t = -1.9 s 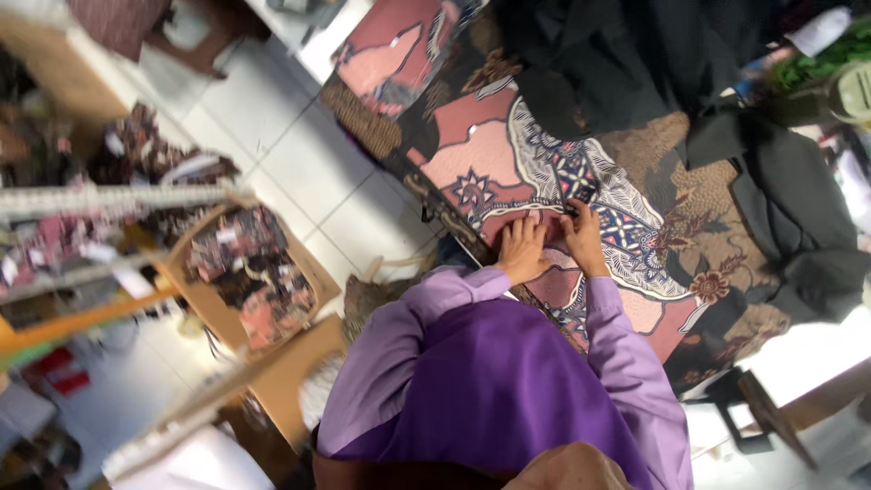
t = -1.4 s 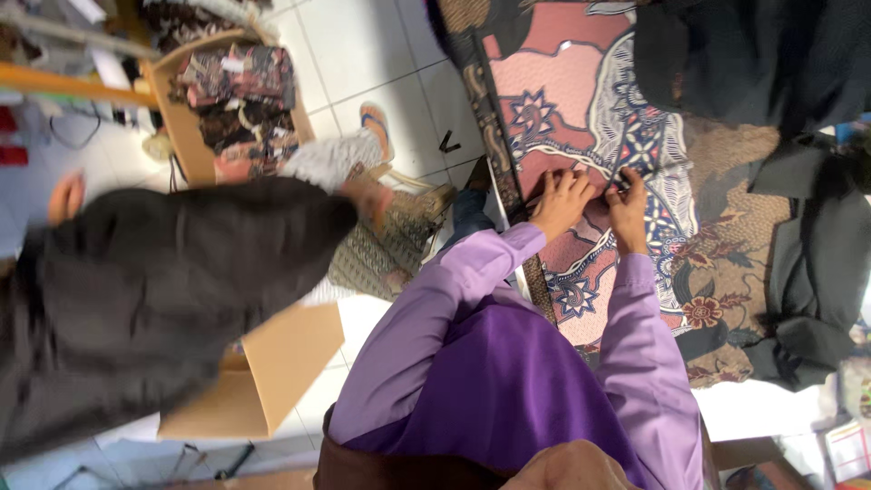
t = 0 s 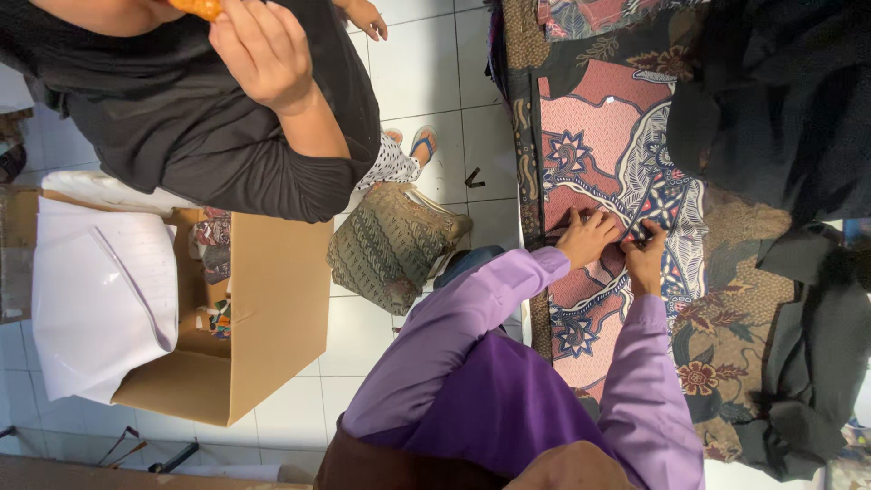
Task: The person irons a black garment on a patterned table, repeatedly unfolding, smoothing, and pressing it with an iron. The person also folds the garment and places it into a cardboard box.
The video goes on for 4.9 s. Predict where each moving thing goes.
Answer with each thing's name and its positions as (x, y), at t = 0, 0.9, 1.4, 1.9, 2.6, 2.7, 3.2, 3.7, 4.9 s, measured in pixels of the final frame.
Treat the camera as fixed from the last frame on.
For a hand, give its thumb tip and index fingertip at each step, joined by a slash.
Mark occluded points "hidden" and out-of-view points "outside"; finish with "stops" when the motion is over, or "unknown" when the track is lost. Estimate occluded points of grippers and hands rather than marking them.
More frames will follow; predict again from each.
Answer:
pink batik garment panel with white sticker: (612, 157) (604, 157) (598, 152) (597, 150) (610, 153) (612, 150) (612, 157) (615, 161) (406, 122)
left hand: (601, 241)/(612, 227) (596, 242)/(609, 227) (595, 242)/(606, 226) (594, 242)/(605, 225) (600, 244)/(610, 230) (600, 244)/(609, 230) (599, 241)/(608, 231) (614, 228)/(623, 218) (350, 143)/(351, 138)
right hand: (622, 239)/(644, 216) (617, 242)/(637, 220) (616, 239)/(636, 218) (615, 239)/(636, 217) (619, 241)/(642, 218) (618, 241)/(642, 218) (622, 244)/(643, 220) (657, 240)/(671, 226) (447, 151)/(442, 141)

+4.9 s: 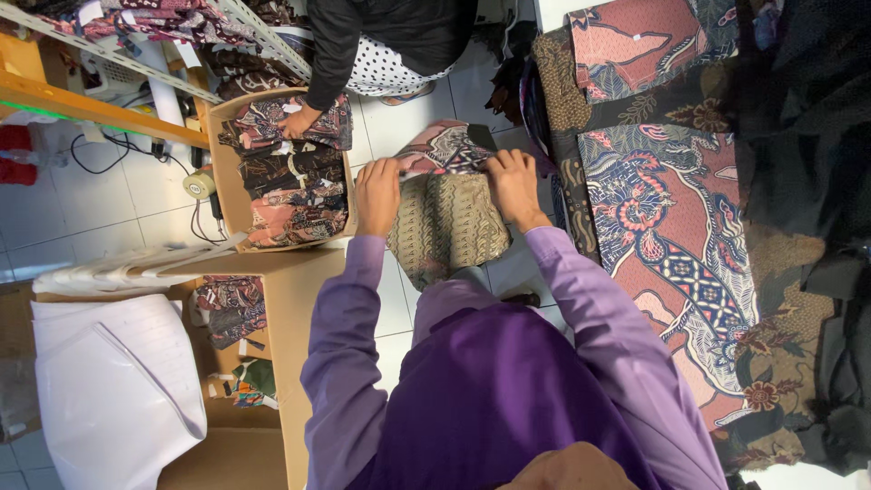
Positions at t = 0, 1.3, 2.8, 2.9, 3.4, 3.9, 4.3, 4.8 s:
pink batik garment panel with white sticker: (444, 150) (516, 154) stops
pink and navy batik garment panel: (670, 265) (736, 213) (742, 267) (741, 265) (748, 265) (789, 237) (777, 210) (759, 206)
left hand: (395, 174)/(397, 168) (615, 167)/(633, 145) (608, 102)/(616, 84) (603, 103)/(609, 86) (609, 101)/(613, 86) (642, 184)/(673, 153) (621, 178)/(662, 151) (676, 253)/(715, 230)
right hand: (491, 175)/(486, 165) (707, 351)/(740, 368) (623, 380)/(640, 394) (614, 374)/(633, 392) (625, 378)/(633, 388) (682, 340)/(712, 354) (683, 300)/(720, 306) (703, 289)/(740, 316)

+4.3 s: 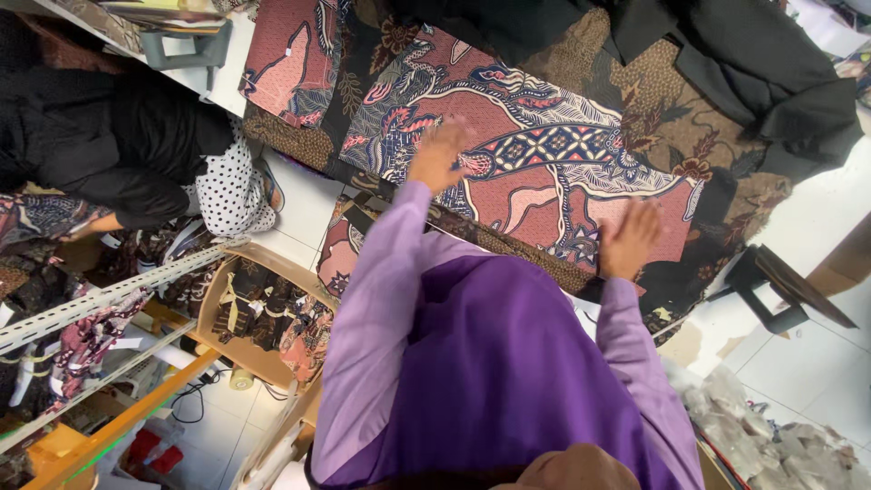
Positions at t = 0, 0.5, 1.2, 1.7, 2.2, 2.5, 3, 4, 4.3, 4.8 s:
pink and navy batik garment panel: (524, 157) (523, 148) (523, 132) (518, 142) (517, 148) (618, 156) stops
black fabric piece: (504, 20) (504, 20) (504, 20) outside outside outside (485, 169) (550, 161) (558, 167) (535, 181)
left hand: (466, 173)/(470, 130) (565, 184)/(576, 139) (454, 40)/outside outside unknown
right hand: (602, 219)/(636, 196) (613, 191)/(669, 183) (613, 187)/(673, 179) (607, 190)/(667, 182) (608, 188)/(668, 180) (589, 174)/(652, 129) (550, 253)/(552, 236) (636, 239)/(639, 217) (642, 251)/(638, 246) (563, 273)/(592, 265)

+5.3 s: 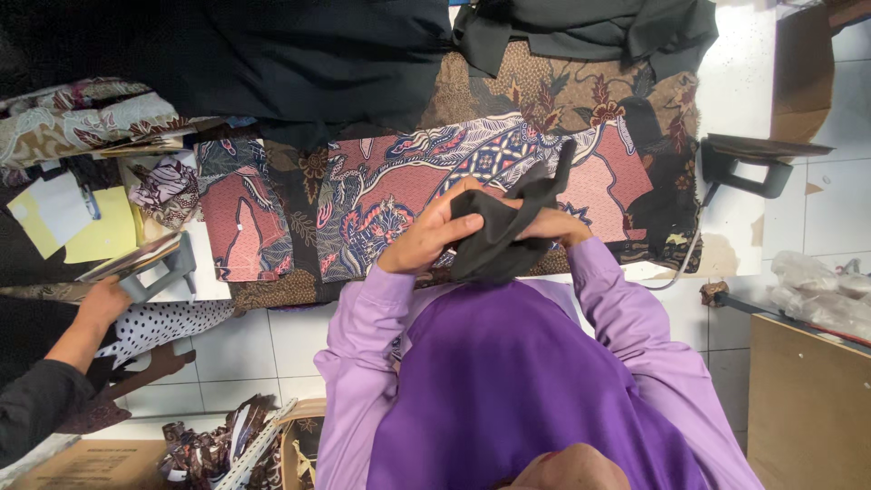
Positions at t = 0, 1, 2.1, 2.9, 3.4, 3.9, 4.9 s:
black fabric piece: (504, 229) (500, 183) (485, 171) (477, 127) (480, 159) (489, 187) (483, 197)
left hand: (480, 216)/(488, 206) (415, 179)/(425, 174) (367, 208)/(368, 202) (268, 157)/(272, 146) (315, 212)/(310, 205) (336, 234)/(331, 231) (334, 245)/(316, 238)
right hand: (508, 227)/(488, 202) (590, 156)/(575, 150) (611, 187)/(609, 184) (683, 106)/(675, 97) (635, 176)/(645, 166) (612, 208)/(638, 200) (612, 207)/(638, 186)

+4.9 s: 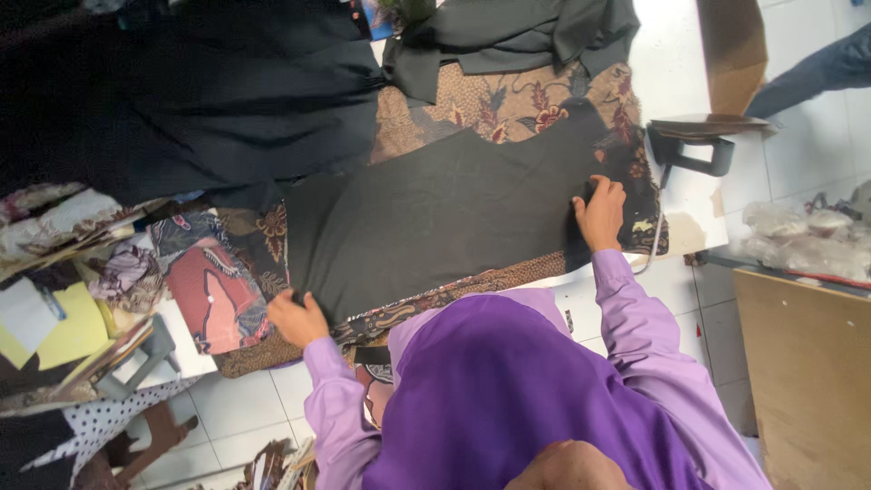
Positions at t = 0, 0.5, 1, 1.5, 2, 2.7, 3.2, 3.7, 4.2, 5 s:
left hand: (309, 294)/(290, 291) (343, 236)/(314, 208) (392, 266)/(354, 236) (357, 287)/(301, 271) (386, 274)/(345, 250) (428, 303)/(430, 282) (395, 291)/(381, 266) (363, 308)/(334, 296) (395, 304)/(385, 284) (404, 284)/(370, 250)
right hand: (575, 203)/(595, 178) (533, 192)/(553, 146) (535, 189)/(553, 141) (534, 190)/(552, 142) (545, 181)/(564, 140) (486, 275)/(475, 259) (481, 277)/(467, 257) (473, 274)/(459, 245) (465, 287)/(447, 270) (553, 216)/(566, 186)

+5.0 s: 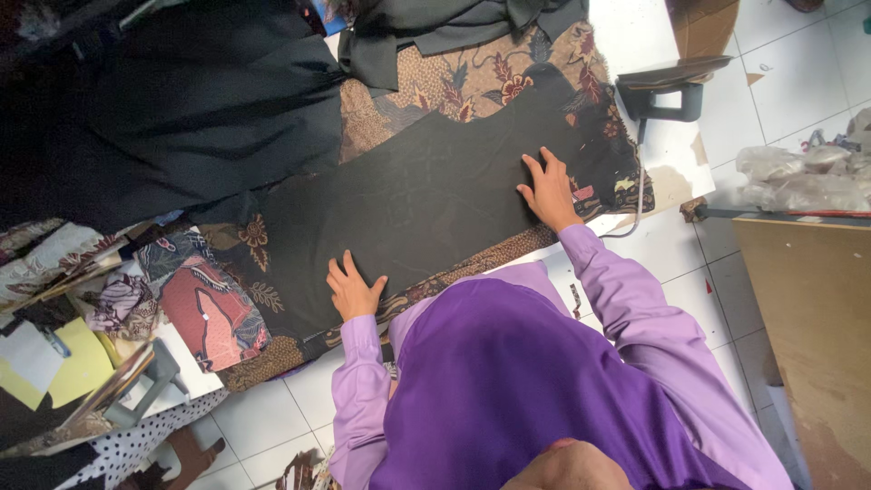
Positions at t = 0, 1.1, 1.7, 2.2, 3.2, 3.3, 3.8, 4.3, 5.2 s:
clothes iron with dark gray handle: (664, 90) (664, 90) (664, 90) (585, 106) (561, 112) (567, 140) (560, 182) (547, 139) (538, 194)
right hand: (523, 191)/(530, 158) (517, 144)/(521, 111) (630, 130)/(677, 126) (582, 93)/(609, 87) (550, 101)/(569, 95) (558, 120)/(579, 117) (551, 170)/(575, 174) (536, 130)/(557, 127) (529, 182)/(552, 177)

